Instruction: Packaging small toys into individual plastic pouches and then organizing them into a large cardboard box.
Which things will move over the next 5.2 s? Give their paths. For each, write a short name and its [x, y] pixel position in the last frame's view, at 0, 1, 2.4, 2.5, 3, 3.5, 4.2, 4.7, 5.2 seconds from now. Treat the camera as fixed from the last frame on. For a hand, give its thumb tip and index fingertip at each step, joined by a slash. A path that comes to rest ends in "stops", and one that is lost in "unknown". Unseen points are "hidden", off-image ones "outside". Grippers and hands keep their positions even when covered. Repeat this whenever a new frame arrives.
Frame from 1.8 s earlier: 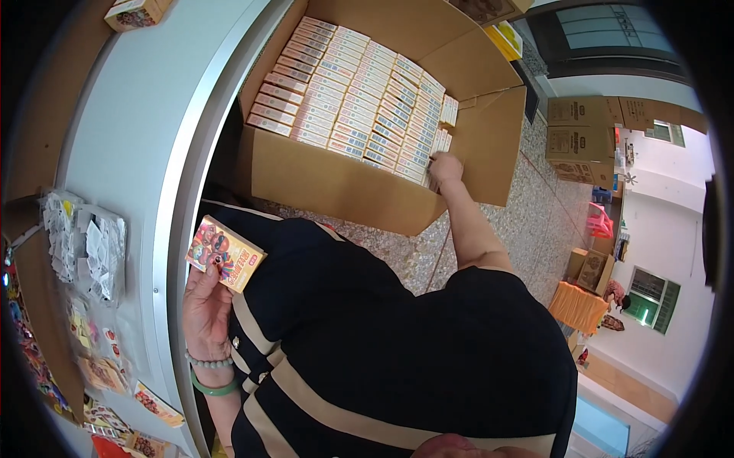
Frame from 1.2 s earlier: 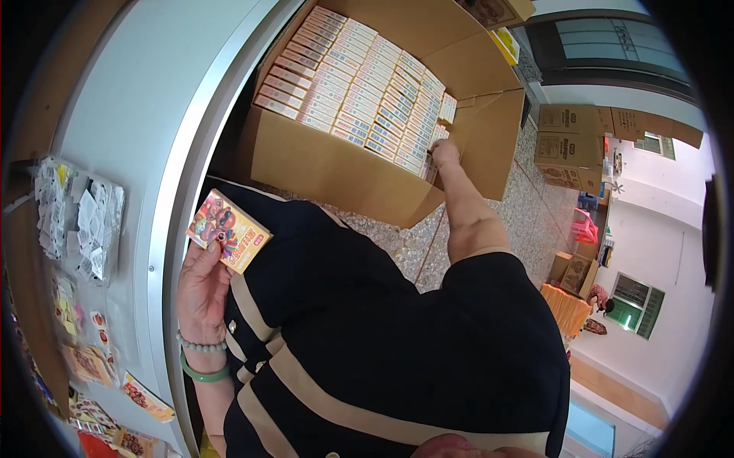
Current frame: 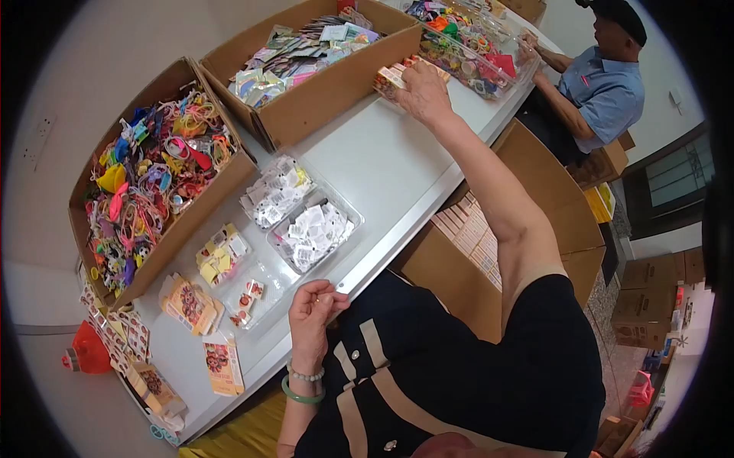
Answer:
bunch of orange toy boxes: [404, 77] [413, 115] [479, 184] [477, 186] stops
bunch of orange toy boxes: hidden hidden [428, 83] [428, 83] [428, 83] [428, 83] [419, 74] [407, 97] [411, 118]
left hand: [330, 296]/[330, 285] [314, 300]/[314, 286] [313, 297]/[310, 286] [314, 297]/[311, 286] [316, 296]/[313, 286] [320, 299]/[320, 289] stops
right hand: [396, 95]/[406, 83] [396, 102]/[406, 83] [458, 194]/[472, 177] [460, 192]/[469, 182] [460, 185]/[463, 178] [484, 178]/[487, 177] [419, 74]/[435, 73] [412, 110]/[414, 79] [412, 126]/[425, 96]

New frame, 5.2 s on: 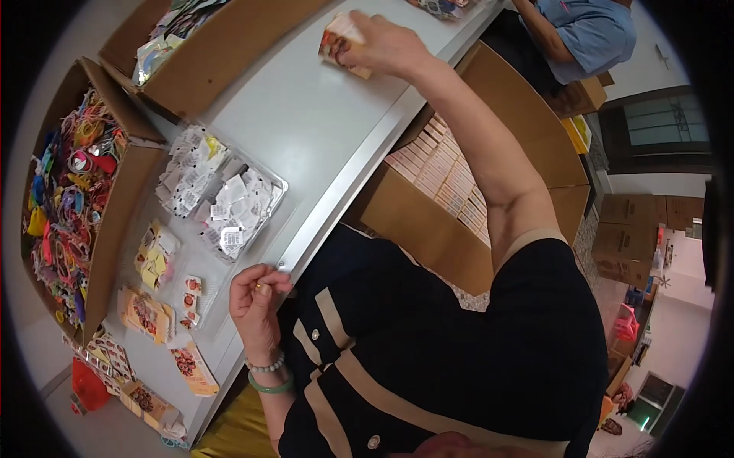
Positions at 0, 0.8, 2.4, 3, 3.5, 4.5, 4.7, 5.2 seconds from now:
bunch of orange toy boxes: [346, 47] [445, 104] stops
orange cartoon carton with open flap: [193, 366] [193, 366] [193, 366] [193, 366] [192, 355] [264, 385] [271, 394] [253, 386]
left hand: [265, 284]/[263, 268] [255, 282]/[251, 271] [247, 283]/[243, 271] [265, 277]/[262, 264] [195, 368]/[182, 372] [263, 404]/[248, 365] [269, 426]/[250, 379] [251, 398]/[245, 359]
right hand: [350, 57]/[365, 22] [427, 111]/[438, 94] [439, 117]/[451, 116] [456, 111]/[464, 101] [345, 133]/[332, 128] [250, 369]/[248, 364] [259, 381]/[239, 377] [285, 395]/[250, 384]

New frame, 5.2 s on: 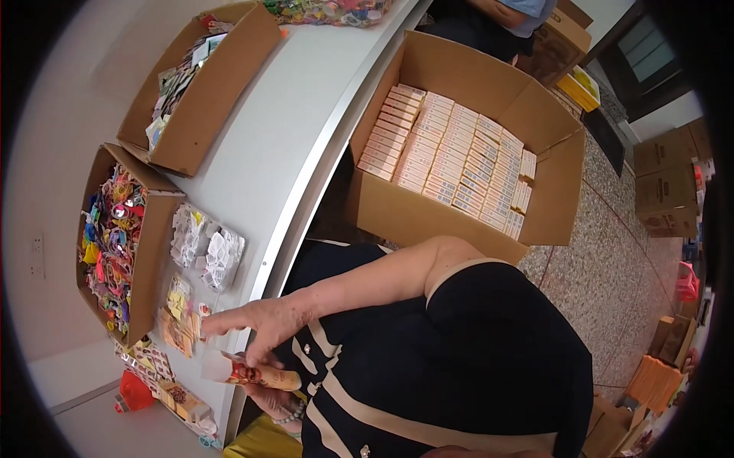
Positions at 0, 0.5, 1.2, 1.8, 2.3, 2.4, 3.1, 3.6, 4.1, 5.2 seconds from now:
orange cartoon carton with open flap: [252, 372] [263, 324] [265, 336] [259, 344] [266, 341] [269, 343] [261, 344] [223, 319] [189, 296] [200, 293]
left hand: [247, 379]/[248, 350] [261, 330]/[254, 317] [260, 342]/[239, 332] [253, 346]/[235, 335] [272, 344]/[233, 326] [273, 344]/[234, 327] [245, 342]/[240, 336] [229, 341]/[213, 320] [190, 302]/[197, 277] [207, 298]/[202, 283]
right hand: [256, 367]/[234, 358] [266, 319]/[255, 314] [267, 320]/[251, 307] [260, 327]/[249, 322] [259, 327]/[253, 326] [261, 325]/[253, 326] [260, 310]/[242, 311] [245, 315]/[229, 311] [161, 128]/[163, 123] [165, 128]/[169, 121]

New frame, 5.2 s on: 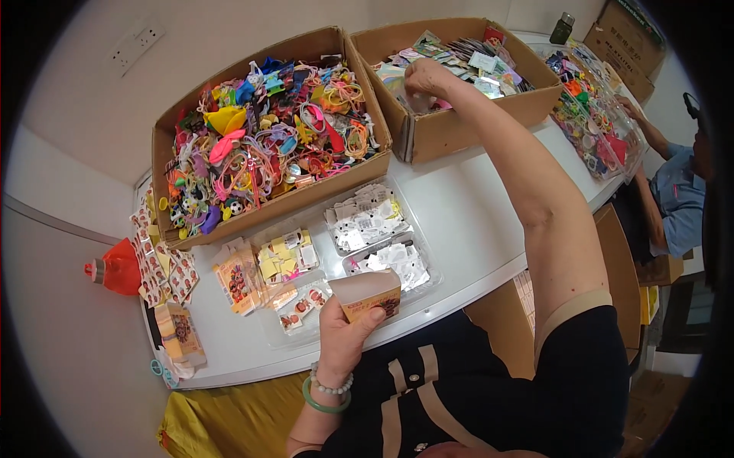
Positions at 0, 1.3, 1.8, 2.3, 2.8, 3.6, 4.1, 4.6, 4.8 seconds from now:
orange cartoon carton with open flap: [369, 298] [355, 307] [363, 321] [374, 328] [377, 324] [383, 329] [391, 331] [380, 331] [369, 330]
holographic card: [404, 92] [423, 179] [443, 239] [447, 264] [451, 241] [461, 247] [390, 318] [374, 318] [374, 321]
left hand: [380, 312]/[370, 283] [366, 320]/[355, 294] [373, 333]/[363, 306] [384, 341]/[375, 314] [389, 338]/[380, 312] [390, 343]/[378, 315] [396, 343]/[390, 318] [384, 343]/[380, 319] [375, 342]/[372, 318]
right hand: [407, 85]/[414, 83] [422, 178]/[440, 156] [457, 255]/[457, 228] [453, 309]/[442, 287] [461, 258]/[467, 231] [478, 253]/[481, 239] [438, 303]/[419, 307] [402, 315]/[377, 306] [400, 318]/[380, 317]

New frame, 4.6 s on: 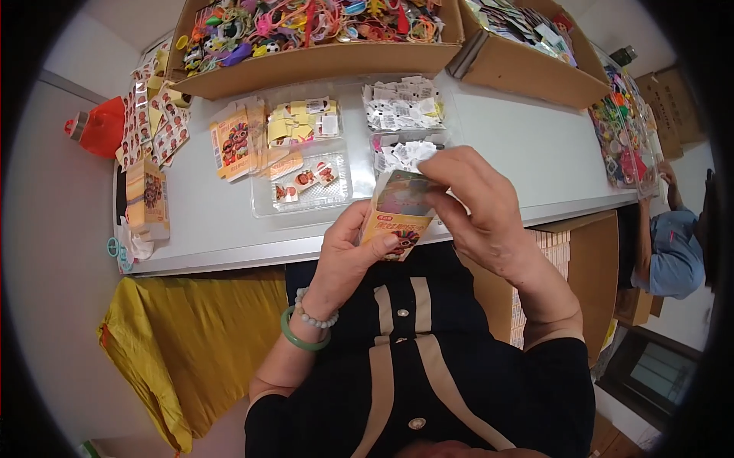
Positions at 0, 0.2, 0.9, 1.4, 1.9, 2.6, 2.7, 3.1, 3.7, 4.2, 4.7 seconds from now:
orange cartoon carton with open flap: [396, 223] [384, 219] [383, 239] [382, 229] [394, 219] [394, 210] [389, 209] [345, 212] [232, 201] [260, 189] [323, 177]
holographic card: [407, 195] [400, 204] [381, 227] [380, 217] [389, 206] [383, 205] [384, 202] [342, 204] [214, 192] [256, 181] [320, 172]
small white barcode packet: hidden hidden hidden [438, 147] [419, 182] [401, 190] [406, 172] [418, 101] hidden hidden hidden
small cartoon sticker: hidden hidden hidden [303, 177] [303, 177] [303, 177] [303, 177] [303, 177] [304, 172] [318, 140] hidden
left hand: [399, 237]/[398, 211] [389, 233]/[389, 208] [387, 253]/[381, 218] [387, 244]/[383, 208] [400, 236]/[394, 200] [396, 229]/[393, 196] [393, 229]/[390, 195] [349, 232]/[346, 192] [233, 208]/[222, 185] [269, 199]/[257, 180] [331, 190]/[323, 165]
right hand: [436, 203]/[419, 178] [428, 210]/[409, 199] [434, 152]/[429, 146] [447, 145]/[442, 135] [441, 164]/[434, 156] [411, 173]/[403, 161] [417, 151]/[409, 140] [421, 103]/[416, 92] [334, 162]/[330, 159] [338, 140]/[336, 133] [353, 127]/[335, 112]

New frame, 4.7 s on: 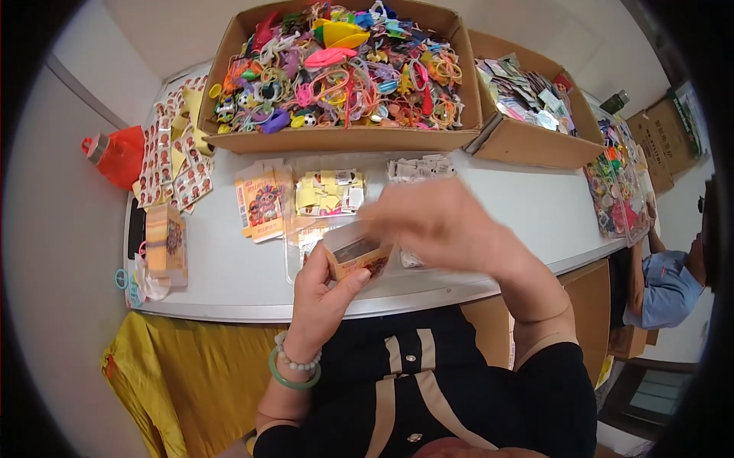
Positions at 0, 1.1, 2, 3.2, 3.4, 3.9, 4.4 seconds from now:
orange cartoon carton with open flap: [358, 253] [358, 245] [388, 282] [396, 256] [403, 271] [399, 271] [387, 268]
holographic card: [356, 248] [356, 236] [387, 272] [395, 248] hidden hidden hidden
red and orange plastic toy: hidden [463, 86] [446, 170] [473, 212] [418, 256] [404, 260] [378, 266]
left hand: [365, 266]/[357, 241] [363, 258]/[357, 228] [392, 297]/[388, 236] [402, 275]/[393, 258] [414, 283]/[405, 266] [415, 284]/[408, 268] [403, 280]/[396, 260]
right hand: [393, 215]/[379, 201] [467, 75]/[460, 74] [450, 122]/[442, 129] [476, 201]/[473, 187] [424, 249]/[424, 239] [418, 262]/[417, 254] [400, 284]/[398, 272]

